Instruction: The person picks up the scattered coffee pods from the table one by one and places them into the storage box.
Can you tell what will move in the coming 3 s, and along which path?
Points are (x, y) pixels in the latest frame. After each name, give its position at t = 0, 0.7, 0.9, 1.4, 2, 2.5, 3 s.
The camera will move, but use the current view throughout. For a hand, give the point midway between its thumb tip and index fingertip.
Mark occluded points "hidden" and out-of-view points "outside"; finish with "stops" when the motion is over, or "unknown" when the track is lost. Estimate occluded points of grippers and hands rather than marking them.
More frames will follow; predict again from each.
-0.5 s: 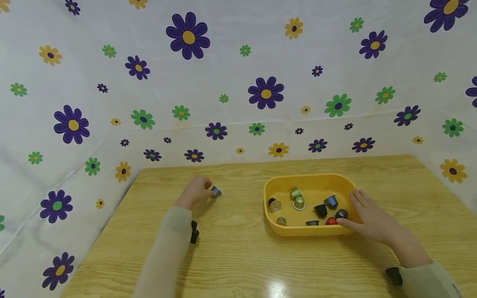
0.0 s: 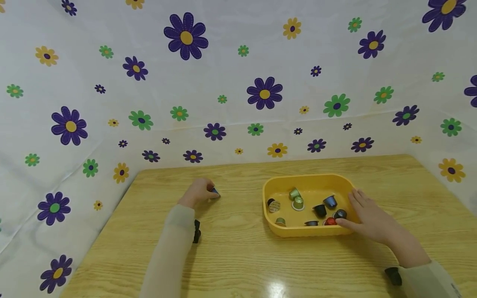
blue coffee pod: (215, 191) (216, 191) (215, 190) (223, 182) (248, 185) (277, 193) hidden
left hand: (211, 190) (216, 191) (216, 191) (222, 181) (247, 185) (273, 192) unknown

